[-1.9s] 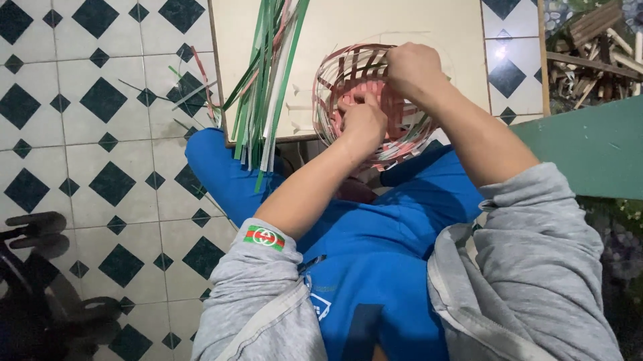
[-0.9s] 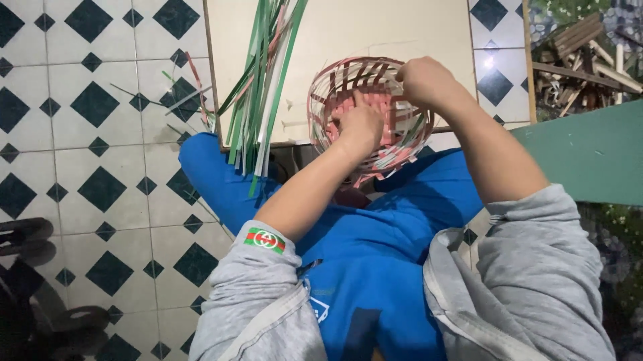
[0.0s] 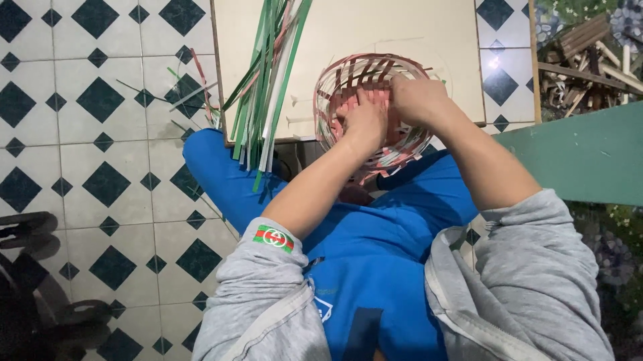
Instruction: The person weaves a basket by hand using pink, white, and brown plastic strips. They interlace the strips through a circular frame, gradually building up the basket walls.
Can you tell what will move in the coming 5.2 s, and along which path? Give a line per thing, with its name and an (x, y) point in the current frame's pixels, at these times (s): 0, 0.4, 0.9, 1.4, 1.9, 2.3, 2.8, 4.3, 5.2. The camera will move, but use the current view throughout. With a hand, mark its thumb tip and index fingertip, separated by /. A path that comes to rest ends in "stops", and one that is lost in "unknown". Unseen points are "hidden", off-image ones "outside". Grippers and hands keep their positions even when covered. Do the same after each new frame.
left hand: (388, 104)/(383, 95) (384, 105)/(383, 95) (383, 110)/(385, 96) (386, 107)/(384, 94) (379, 115)/(383, 101) (378, 120)/(378, 107) (379, 129)/(368, 118) (378, 128)/(365, 111) (375, 130)/(367, 112)
right hand: (399, 93)/(402, 98) (397, 100)/(401, 104) (398, 110)/(398, 115) (391, 111)/(390, 95) (381, 110)/(392, 96) (384, 100)/(380, 83) (377, 83)/(377, 84) (390, 100)/(379, 84) (384, 99)/(377, 90)

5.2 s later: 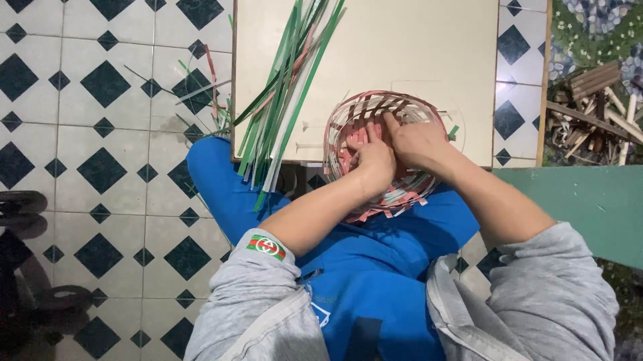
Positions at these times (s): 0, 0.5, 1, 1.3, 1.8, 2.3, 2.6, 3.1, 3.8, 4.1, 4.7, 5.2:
pink, white and brown woven basket: (386, 152) (383, 152) (382, 150) (384, 148) (386, 148) (384, 148) (385, 148) (387, 149) (384, 113) (382, 118) stops
left hand: (384, 159)/(377, 139) (386, 159)/(374, 141) (384, 151)/(390, 135) (385, 152)/(391, 134) (386, 152)/(391, 130) (388, 149)/(391, 127) (388, 146)/(393, 125) (399, 173)/(397, 129) (387, 157)/(388, 102) (382, 170)/(404, 120) (385, 158)/(379, 126) (388, 154)/(383, 124)
right hand: (399, 138)/(393, 126) (394, 134)/(388, 126) (419, 125)/(422, 129) (412, 122)/(412, 127) (405, 123)/(407, 127) (406, 119)/(409, 124) (409, 117)/(411, 124) (415, 92)/(421, 58) (470, 108)/(468, 109) (419, 108)/(430, 114) (412, 119)/(419, 126) (407, 126)/(412, 130)

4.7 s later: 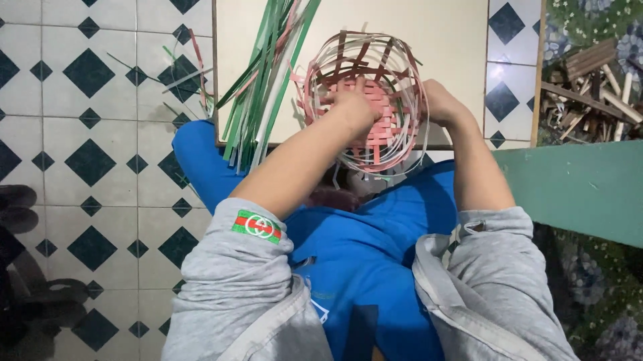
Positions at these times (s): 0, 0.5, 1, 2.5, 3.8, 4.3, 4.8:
left hand: (372, 141)/(365, 107) (375, 136)/(369, 105) (375, 134)/(370, 107) (381, 122)/(383, 111) (382, 119)/(377, 106) (377, 119)/(370, 106) (373, 139)/(372, 124)
right hand: (397, 99)/(406, 107) (391, 106)/(398, 110) (400, 98)/(407, 104) (401, 99)/(407, 101) (394, 107)/(401, 109) (411, 99)/(411, 103) (419, 94)/(440, 57)

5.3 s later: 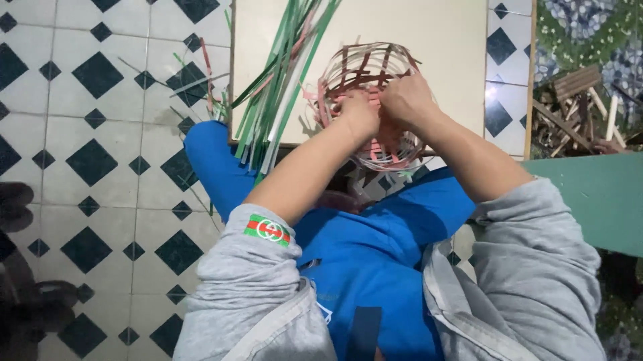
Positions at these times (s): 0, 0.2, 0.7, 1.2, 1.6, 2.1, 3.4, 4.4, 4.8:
left hand: (373, 120)/(364, 116) (376, 122)/(367, 121) (378, 144)/(376, 111) (395, 108)/(394, 95) (394, 108)/(396, 99) (395, 109)/(396, 102) (389, 114)/(390, 106) (381, 134)/(385, 128) (373, 151)/(392, 122)
right hand: (392, 95)/(395, 107) (393, 100)/(397, 113) (465, 68)/(462, 65) (417, 144)/(419, 141) (421, 139)/(419, 142) (410, 151)/(413, 150) (383, 173)/(395, 152) (469, 109)/(469, 98) (420, 64)/(404, 65)

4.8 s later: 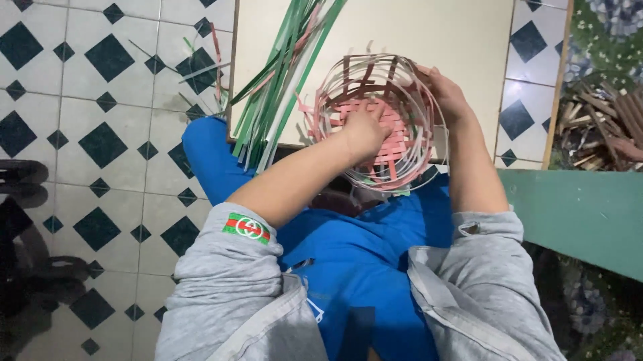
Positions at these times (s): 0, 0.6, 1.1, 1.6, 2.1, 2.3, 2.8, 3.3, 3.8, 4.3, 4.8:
pink, white and brown woven basket: (375, 121) (376, 122) (368, 130) (372, 124) (388, 110) (388, 110) (386, 113) (390, 108) (384, 111) stops
left hand: (371, 158)/(394, 128) (372, 172)/(394, 129) (334, 137)/(334, 103) (342, 145)/(324, 94) (316, 83)/(276, 40) (261, 92)/(261, 85) (293, 111)/(288, 98) (381, 140)/(393, 129) (397, 124)/(402, 105) (388, 132)/(387, 128) (395, 133)/(396, 127)
right hand: (426, 69)/(410, 68) (448, 80)/(426, 72) (466, 151)/(452, 140) (408, 153)/(427, 114) (453, 145)/(486, 124) (470, 132)/(482, 118) (434, 119)/(437, 116) (482, 117)/(483, 114) (402, 121)/(401, 109) (398, 108)/(400, 115) (506, 128)/(497, 141)

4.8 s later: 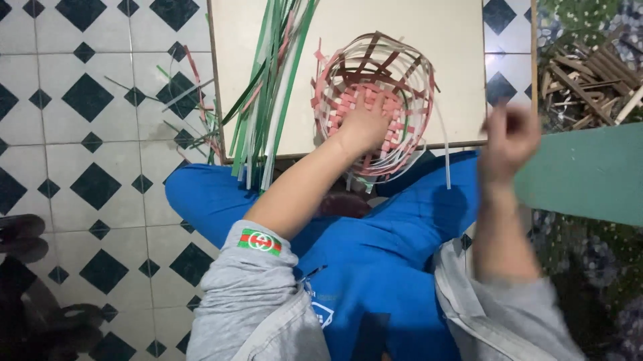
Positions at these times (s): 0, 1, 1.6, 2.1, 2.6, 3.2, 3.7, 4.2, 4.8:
pink, white and brown woven basket: (373, 108) (372, 124) (365, 120) (367, 115) (363, 121) (364, 122) (360, 123) (357, 119) (361, 117)
left hand: (388, 127)/(387, 120) (406, 130)/(383, 114) (389, 139)/(386, 118) (388, 111)/(389, 114) (391, 120)/(392, 113) (394, 119)/(394, 113) (375, 92)/(389, 86) (358, 95)/(370, 97) (384, 115)/(383, 97)
right hand: (498, 105)/(491, 119) (410, 150)/(411, 150) (404, 158)/(406, 162) (405, 144)/(423, 110) (404, 144)/(414, 113) (409, 146)/(413, 115) (409, 139)/(405, 115) (400, 134)/(404, 117) (400, 134)/(406, 116)

